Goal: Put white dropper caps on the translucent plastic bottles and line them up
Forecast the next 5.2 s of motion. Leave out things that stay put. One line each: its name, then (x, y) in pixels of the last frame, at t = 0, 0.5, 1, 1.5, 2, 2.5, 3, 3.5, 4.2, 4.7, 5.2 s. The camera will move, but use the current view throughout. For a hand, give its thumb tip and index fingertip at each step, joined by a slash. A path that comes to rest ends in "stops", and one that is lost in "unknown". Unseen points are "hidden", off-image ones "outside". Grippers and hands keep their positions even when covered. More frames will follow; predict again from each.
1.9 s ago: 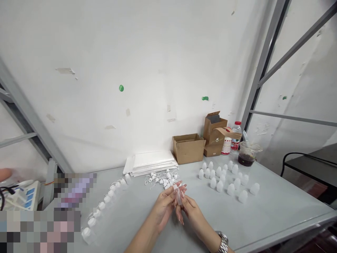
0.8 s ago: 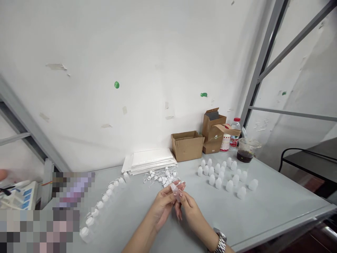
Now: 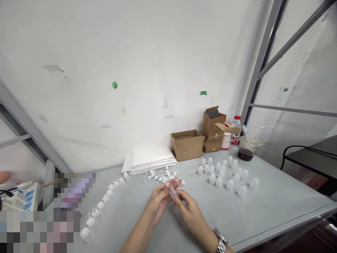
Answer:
translucent plastic bottle: (173, 193) (175, 194) (175, 193) (175, 193) (179, 187) (178, 185) (177, 187) (178, 188) (175, 192) stops
left hand: (171, 185)/(175, 179) (172, 187)/(175, 179) (171, 185)/(174, 178) (170, 185)/(174, 179) (162, 178)/(161, 174) (164, 188)/(168, 183) (166, 185)/(167, 183) (171, 185)/(169, 183) (169, 183)/(170, 182) (170, 183)/(172, 181) (172, 185)/(171, 182)
right hand: (174, 197)/(170, 196) (173, 198)/(174, 200) (175, 195)/(173, 198) (180, 191)/(173, 203) (183, 186)/(177, 194) (183, 192)/(178, 195) (182, 193)/(177, 193) (180, 192)/(181, 190) (178, 195)/(176, 192) (180, 196)/(175, 192) (177, 200)/(173, 195)

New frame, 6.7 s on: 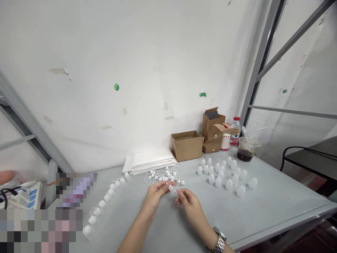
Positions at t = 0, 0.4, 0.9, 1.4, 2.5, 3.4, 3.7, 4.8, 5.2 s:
right hand: (178, 191)/(176, 196) (178, 195)/(177, 192) (181, 186)/(177, 198) (178, 195)/(176, 191) (178, 192)/(178, 191) (179, 188)/(177, 197) (178, 191)/(178, 191) (178, 191)/(179, 188) (181, 185)/(176, 198)

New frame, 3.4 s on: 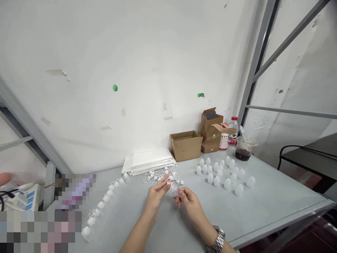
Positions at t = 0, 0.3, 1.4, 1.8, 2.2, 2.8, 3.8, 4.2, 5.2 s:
right hand: (178, 188)/(176, 197) (177, 191)/(177, 191) (177, 190)/(178, 188) (179, 185)/(175, 198) (175, 191)/(174, 189) (180, 184)/(175, 200) (177, 188)/(174, 197) (181, 185)/(175, 199) (181, 185)/(176, 200)

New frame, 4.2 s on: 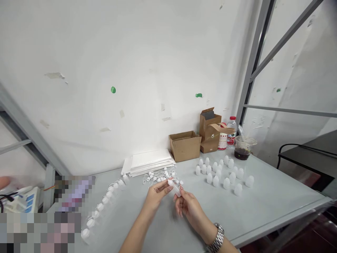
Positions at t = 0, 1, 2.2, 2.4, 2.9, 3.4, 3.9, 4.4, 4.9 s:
white dropper cap with ring: (171, 183) (170, 182) (169, 184) (169, 185) (170, 186) (173, 186) (165, 189) stops
left hand: (172, 186)/(172, 178) (167, 183)/(170, 179) (169, 184)/(170, 179) (169, 183)/(169, 179) (169, 183)/(171, 181) (170, 187)/(171, 185) (160, 179)/(161, 174) (161, 179)/(163, 175) (162, 179)/(165, 177)
right hand: (180, 185)/(174, 200) (180, 186)/(175, 200) (178, 187)/(173, 200) (174, 190)/(172, 195) (180, 186)/(175, 203) (182, 187)/(180, 196) (173, 195)/(173, 202) stops

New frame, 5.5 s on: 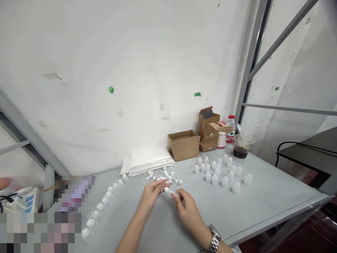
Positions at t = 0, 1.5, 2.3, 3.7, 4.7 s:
translucent plastic bottle: (173, 194) (79, 252) (86, 247) stops
white dropper cap with ring: (166, 190) (83, 242) stops
translucent plastic bottle: (208, 176) (208, 176) (208, 176) (183, 202) (175, 189)
left hand: (165, 181)/(168, 178) (88, 246)/(84, 244) (85, 245)/(50, 252) (154, 180)/(152, 179) (161, 176)/(163, 178)
right hand: (173, 193)/(173, 200) (166, 207)/(162, 208) (165, 208)/(162, 210) (182, 202)/(182, 201) (172, 192)/(175, 197)

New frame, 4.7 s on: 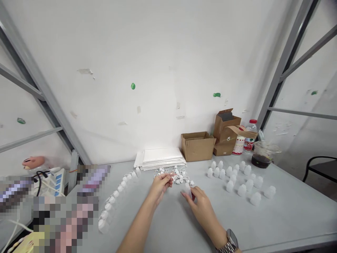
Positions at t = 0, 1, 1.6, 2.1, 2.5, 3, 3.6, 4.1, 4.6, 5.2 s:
small dropper tip: (172, 179) (178, 183) (182, 186) (182, 184) (186, 181) (186, 181) (181, 183) (182, 183) (180, 185) (184, 187)
left hand: (173, 174)/(175, 176) (181, 180)/(185, 182) (184, 191)/(187, 180) (183, 183)/(185, 181) (182, 183)/(188, 179) (183, 182)/(188, 180) (182, 180)/(184, 182) (182, 180)/(186, 181) (182, 185)/(187, 186) (185, 185)/(191, 186)
right hand: (184, 192)/(186, 198) (187, 192)/(182, 188) (186, 191)/(185, 195) (183, 193)/(183, 195) (188, 189)/(184, 195) (191, 187)/(187, 201) (183, 192)/(181, 190) (186, 196)/(182, 191) (185, 196)/(181, 202) (184, 195)/(184, 201)

